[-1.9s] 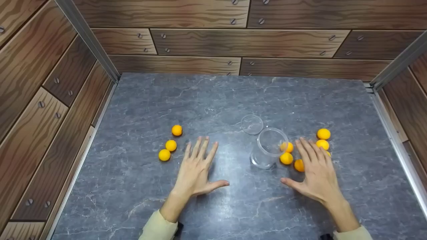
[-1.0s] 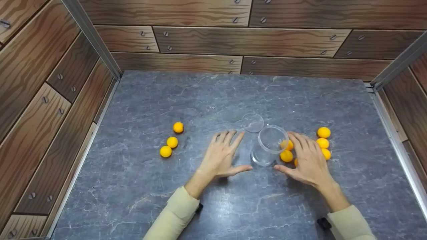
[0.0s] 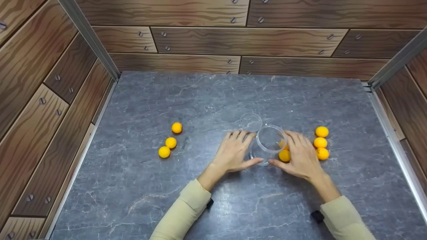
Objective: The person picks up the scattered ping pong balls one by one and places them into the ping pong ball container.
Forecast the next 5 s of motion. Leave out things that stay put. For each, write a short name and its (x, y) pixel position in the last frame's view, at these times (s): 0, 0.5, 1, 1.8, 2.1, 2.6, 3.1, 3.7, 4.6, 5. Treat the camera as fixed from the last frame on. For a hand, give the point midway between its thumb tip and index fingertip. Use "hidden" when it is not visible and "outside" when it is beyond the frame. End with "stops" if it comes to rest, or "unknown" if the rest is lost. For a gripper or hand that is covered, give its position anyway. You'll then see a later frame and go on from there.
clear plastic ball container: (267, 145) (266, 146) (261, 147) (252, 150) (248, 150) (243, 151) (240, 152) stops
left hand: (264, 149) (264, 148) (259, 149) (250, 152) (247, 153) (243, 154) (241, 156) stops
right hand: (279, 149) (276, 150) (271, 151) (263, 154) (259, 154) (254, 155) (250, 156) (253, 156) (279, 158) (292, 159)

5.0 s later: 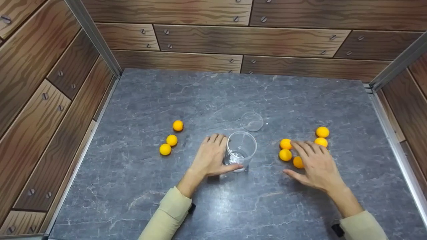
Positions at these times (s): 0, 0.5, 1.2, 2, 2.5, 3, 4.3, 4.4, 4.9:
orange ping pong ball: (299, 162) (299, 162) (299, 162) (299, 162) (301, 158) (299, 153) (272, 144) (270, 144) (257, 140)
right hand: (292, 158) (297, 160) (298, 162) (300, 164) (302, 159) (300, 154) (274, 146) (272, 146) (260, 143)

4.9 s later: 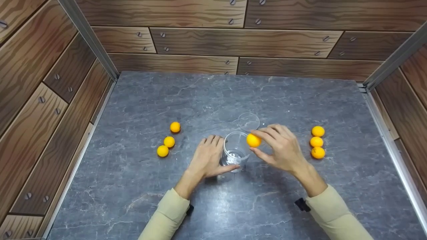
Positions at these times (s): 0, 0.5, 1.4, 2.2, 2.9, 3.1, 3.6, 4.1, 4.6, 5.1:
orange ping pong ball: (254, 140) (241, 139) (235, 142) (229, 155) stops
right hand: (256, 143) (244, 142) (238, 146) (243, 146) (265, 147) (270, 149) (279, 151) (284, 153) (285, 155) (284, 156)

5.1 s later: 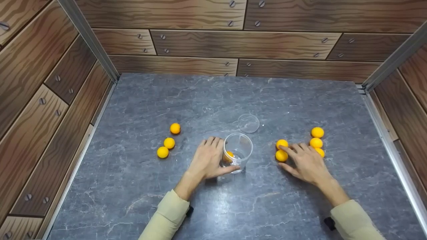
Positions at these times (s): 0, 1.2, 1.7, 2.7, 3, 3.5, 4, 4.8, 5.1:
orange ping pong ball: (282, 155) (282, 159) (281, 159) (272, 154) (269, 150) (263, 144) (257, 141) (244, 140) (241, 142)
right hand: (283, 157) (283, 160) (281, 161) (274, 157) (271, 153) (265, 147) (258, 144) (246, 144) (243, 146)

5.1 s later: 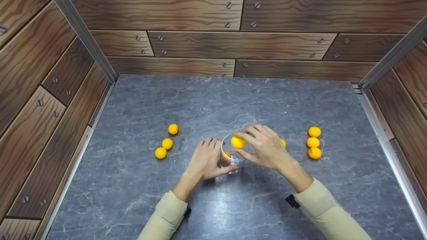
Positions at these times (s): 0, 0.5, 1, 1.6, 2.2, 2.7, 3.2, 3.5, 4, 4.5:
orange ping pong ball: (238, 141) (235, 142) (233, 166) stops
right hand: (240, 146) (238, 146) (237, 147) (245, 146) (260, 144) (269, 141) (275, 141) (277, 142) (279, 144) (279, 145)

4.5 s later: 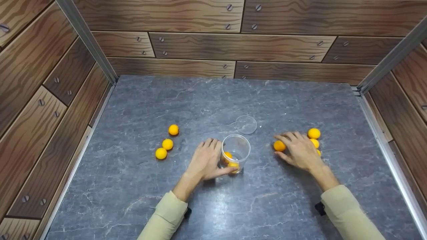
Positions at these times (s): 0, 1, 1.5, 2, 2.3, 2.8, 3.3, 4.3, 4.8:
orange ping pong ball: (280, 146) (279, 146) (279, 145) (278, 143) (276, 142) (274, 139) (271, 137) (263, 135) (256, 135)
right hand: (279, 146) (280, 148) (281, 148) (279, 146) (277, 145) (274, 142) (272, 141) (264, 139) (258, 140)

